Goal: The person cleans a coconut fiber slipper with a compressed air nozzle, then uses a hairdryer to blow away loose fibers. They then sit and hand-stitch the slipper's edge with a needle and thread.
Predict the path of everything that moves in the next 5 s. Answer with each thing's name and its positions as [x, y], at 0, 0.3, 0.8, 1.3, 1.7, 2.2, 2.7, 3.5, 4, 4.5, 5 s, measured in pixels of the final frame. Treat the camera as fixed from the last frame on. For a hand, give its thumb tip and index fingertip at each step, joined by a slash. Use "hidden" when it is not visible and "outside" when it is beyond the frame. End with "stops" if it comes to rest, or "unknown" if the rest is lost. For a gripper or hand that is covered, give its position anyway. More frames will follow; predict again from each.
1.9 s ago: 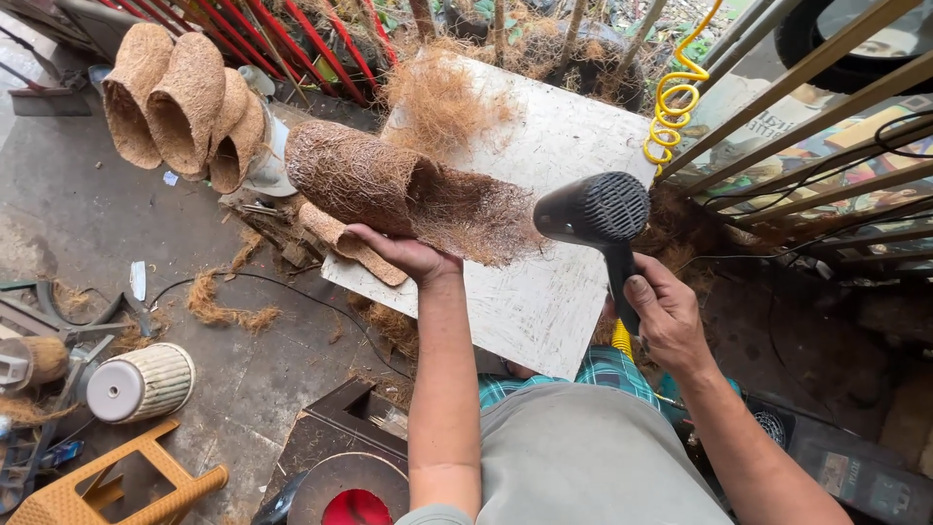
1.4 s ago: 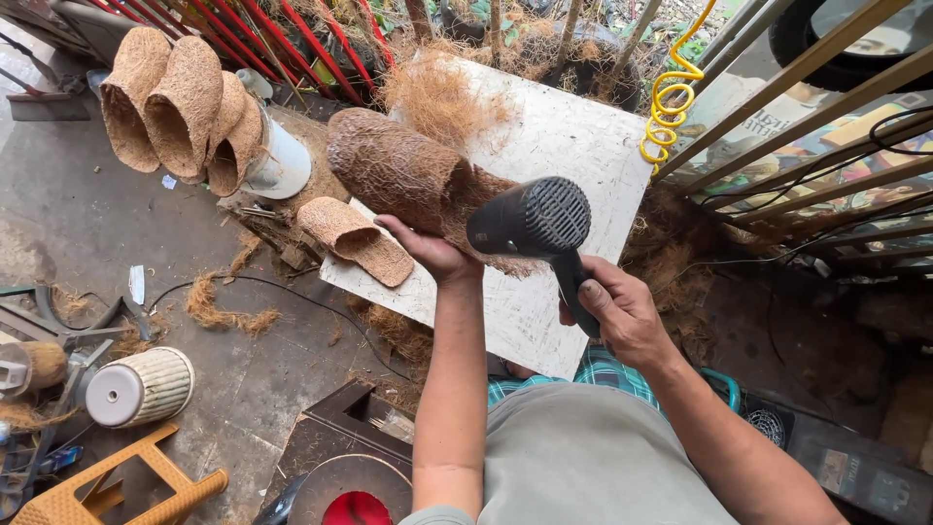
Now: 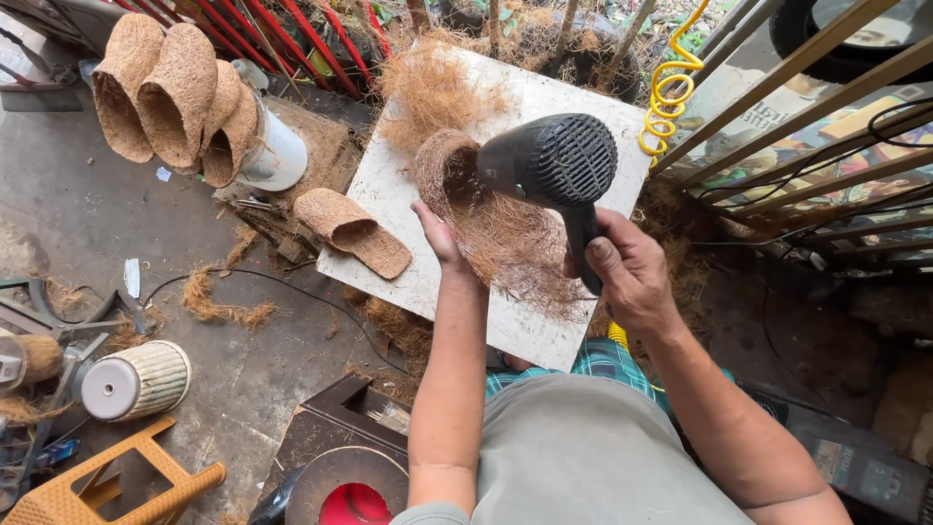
untrimmed coconut fiber slipper: [488, 219] [496, 226] [501, 233] [479, 204] [470, 207] [427, 187] [374, 184] [456, 195] [458, 191] [484, 208] [489, 208]
black hair dryer: [554, 168] [553, 171] [542, 184] [524, 218] [537, 228] [552, 242] [570, 213] [543, 168] [546, 176] [560, 161] [764, 118]
left hand: [420, 195]/[464, 159] [425, 200]/[474, 162] [425, 206]/[470, 173] [430, 219]/[448, 204] [407, 200]/[435, 178] [377, 192]/[383, 160] [313, 209]/[326, 164] [393, 195]/[440, 151] [394, 194]/[432, 153] [412, 190]/[456, 162] [421, 194]/[461, 171]
right hand: [594, 241]/[568, 222] [612, 230]/[586, 218] [604, 229]/[580, 214] [590, 258]/[562, 254] [601, 268]/[574, 269] [617, 275]/[590, 271] [622, 266]/[595, 262] [581, 238]/[555, 220] [593, 240]/[568, 224] [600, 231]/[574, 215] [757, 164]/[739, 143]

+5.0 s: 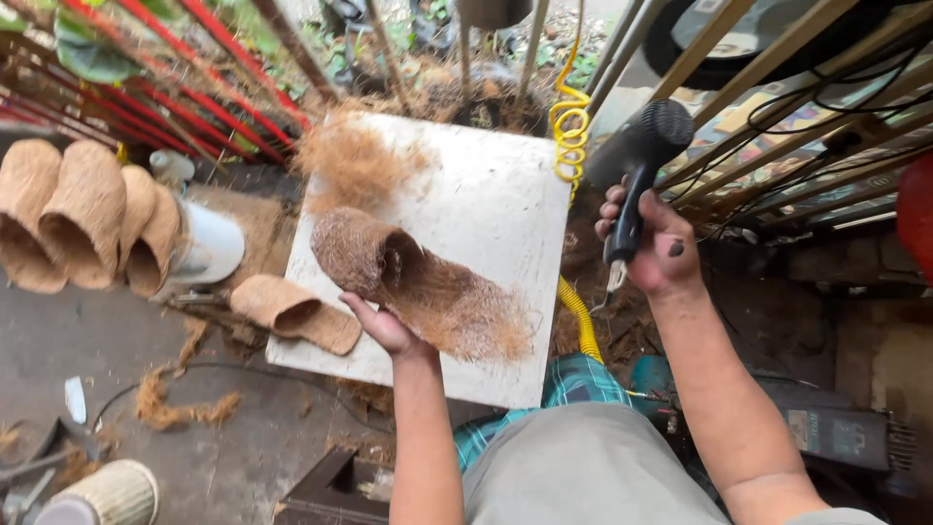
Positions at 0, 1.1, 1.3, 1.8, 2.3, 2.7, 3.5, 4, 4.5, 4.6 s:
untrimmed coconut fiber slipper: [413, 281] [628, 173] [618, 176] [571, 168] [492, 205] [429, 254] [367, 353] [341, 383] [379, 364] [363, 371]
black hair dryer: [641, 153] [823, 62] [809, 66] [753, 39] [707, 80] [707, 80] hidden hidden hidden hidden
left hand: [338, 287]/[380, 250] [563, 148]/[592, 136] [547, 151]/[582, 140] [503, 189]/[516, 156] [423, 239]/[439, 194] [377, 297]/[386, 257] [336, 393]/[344, 354] [311, 422]/[322, 383] [387, 392]/[377, 382] [383, 410]/[367, 392]
right hand: [643, 197]/[625, 179] [821, 23]/[806, 28] [805, 32]/[788, 35] [775, 24]/[741, 31] [653, 89]/[645, 87] [514, 257]/[500, 216] [415, 366]/[412, 375] [391, 403]/[384, 403] [414, 358]/[399, 352] [417, 347]/[406, 353]

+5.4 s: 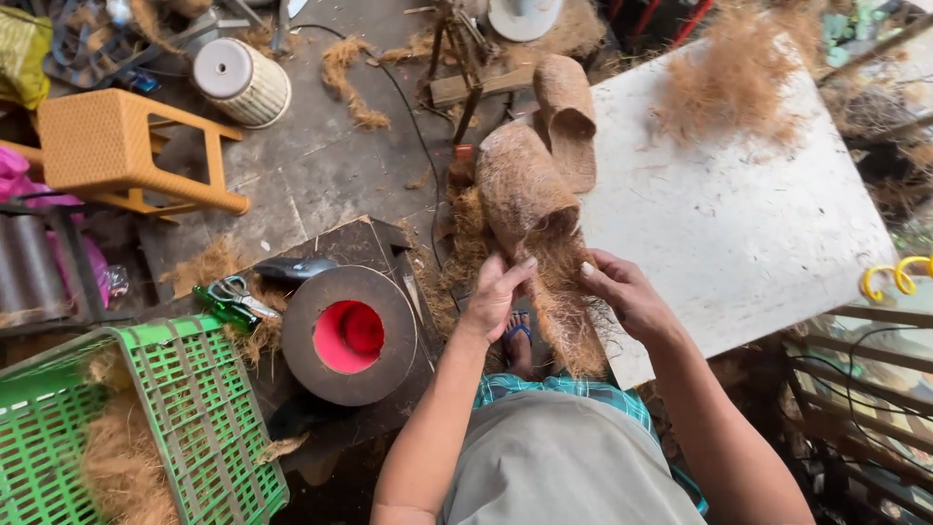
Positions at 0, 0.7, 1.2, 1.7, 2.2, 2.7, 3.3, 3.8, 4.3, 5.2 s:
untrimmed coconut fiber slipper: [542, 233] [420, 222] [314, 163] [218, 206] [174, 245] [224, 277] [256, 176] [270, 176] [283, 224] [251, 267]
trimmed coconut fiber slipper: [566, 121] [572, 119] [457, 58] [208, 101] [100, 188] [144, 261] [175, 258] [244, 316] [264, 322] [265, 321]
orange plastic stool: [131, 150] [131, 150] [131, 150] [131, 150] [131, 150] [131, 150] [131, 150] [131, 150] [131, 150] [140, 201]
left hand: [537, 259]/[526, 229] [410, 233]/[396, 219] [313, 176]/[302, 175] [226, 208]/[239, 226] [180, 237]/[190, 255] [222, 259]/[244, 278] [254, 156]/[280, 168] [253, 154]/[283, 157] [257, 201]/[286, 204] [227, 245]/[263, 256]
right hand: [584, 267]/[570, 251] [572, 141]/[577, 124] [471, 74]/[467, 63] [224, 98]/[213, 83] [107, 162]/[78, 171] [125, 236]/[117, 266] [147, 238]/[154, 265] [221, 293]/[229, 318] [218, 298]/[223, 309] [160, 189]/[168, 187]

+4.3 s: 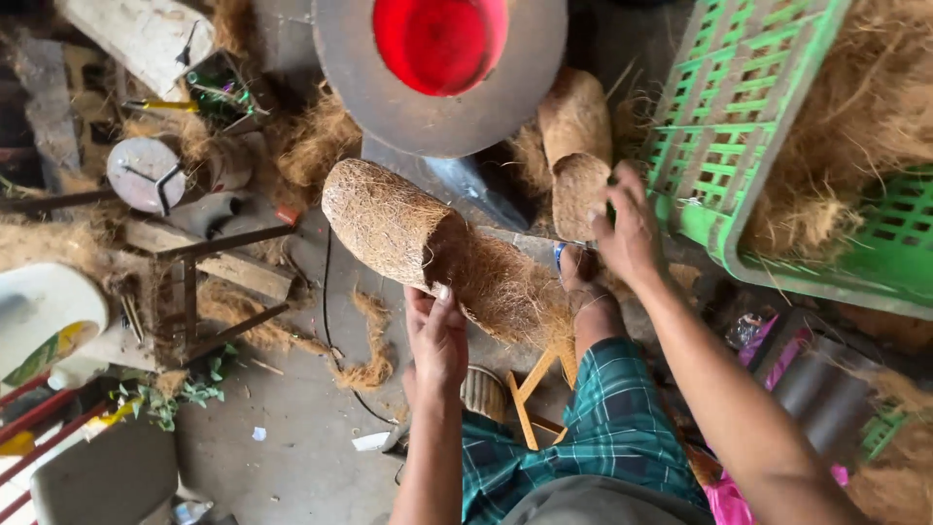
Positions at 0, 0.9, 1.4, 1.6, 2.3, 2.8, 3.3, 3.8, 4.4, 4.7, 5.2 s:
untrimmed coconut fiber slipper: [445, 255] [502, 225] [498, 226] [492, 235] [463, 265] [494, 298] [506, 314] [474, 324] [473, 340] [483, 327] [479, 312]
orange plastic stool: [542, 391] [628, 385] [497, 389] [495, 371] [493, 337] stops
left hand: [445, 300]/[426, 276] [492, 270]/[481, 229] [490, 269]/[480, 227] [489, 272]/[477, 233] [480, 291]/[463, 272] [503, 334]/[490, 303] [465, 335]/[464, 303] [449, 327]/[445, 314] [448, 363]/[438, 344] [458, 353]/[448, 335] [488, 357]/[483, 337]
right hand: [598, 221]/[602, 202] [598, 384]/[593, 380] [604, 363]/[602, 356] [637, 341]/[636, 333] [570, 307]/[584, 259] [554, 334]/[579, 294] [566, 342]/[571, 320] [536, 339]/[543, 313] [503, 373]/[502, 363] [518, 346]/[517, 344] [510, 344]/[508, 338]

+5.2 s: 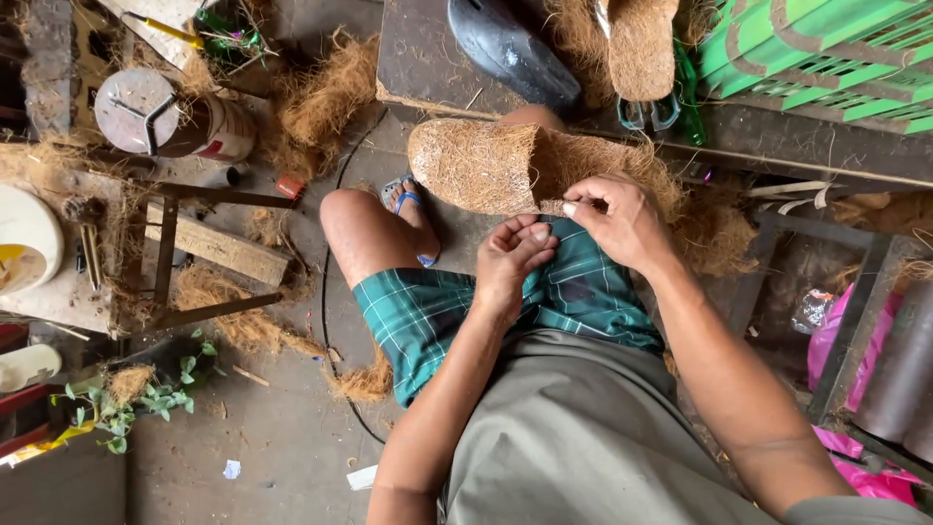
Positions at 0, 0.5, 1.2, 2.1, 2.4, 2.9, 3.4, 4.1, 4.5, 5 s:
untrimmed coconut fiber slipper: [532, 171] [541, 151] [537, 152] [541, 153] [545, 151] [543, 150] [537, 153] [567, 141] [549, 265] [554, 260]
left hand: [545, 232]/[534, 221] [547, 207]/[542, 212] [547, 207]/[543, 214] [545, 205]/[540, 214] [545, 206]/[540, 215] [545, 205]/[540, 214] [544, 203]/[539, 214] [501, 202]/[498, 203] [533, 218]/[538, 224] [514, 262]/[514, 230]
right hand: [574, 210]/[570, 202] [567, 219]/[561, 209] [567, 217]/[562, 206] [581, 234]/[578, 216] [583, 233]/[573, 227] [575, 233]/[560, 222] [569, 241]/[561, 217] [674, 118]/[681, 61] [551, 219]/[544, 203] [556, 221]/[545, 213]

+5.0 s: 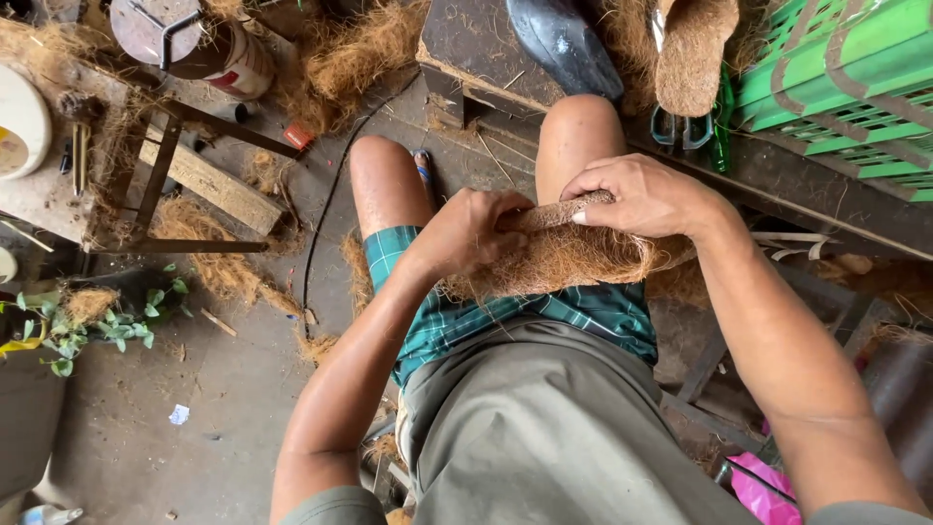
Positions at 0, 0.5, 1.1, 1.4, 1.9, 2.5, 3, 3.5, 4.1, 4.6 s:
left hand: [530, 245]/[535, 214] [532, 233]/[521, 213] [517, 236]/[518, 219] [519, 239]/[521, 222] [519, 238]/[521, 223] [502, 237]/[504, 204] [482, 228]/[489, 221] [523, 207]/[516, 211] [513, 223]/[509, 231] [531, 220]/[522, 222]
right hand: [579, 212]/[568, 203] [576, 211]/[563, 203] [553, 217]/[547, 214] [557, 219]/[555, 220] [564, 216]/[556, 216] [548, 210]/[538, 209] [536, 210]/[527, 213] [536, 211]/[528, 212] [552, 216]/[545, 214] [551, 222]/[545, 219]

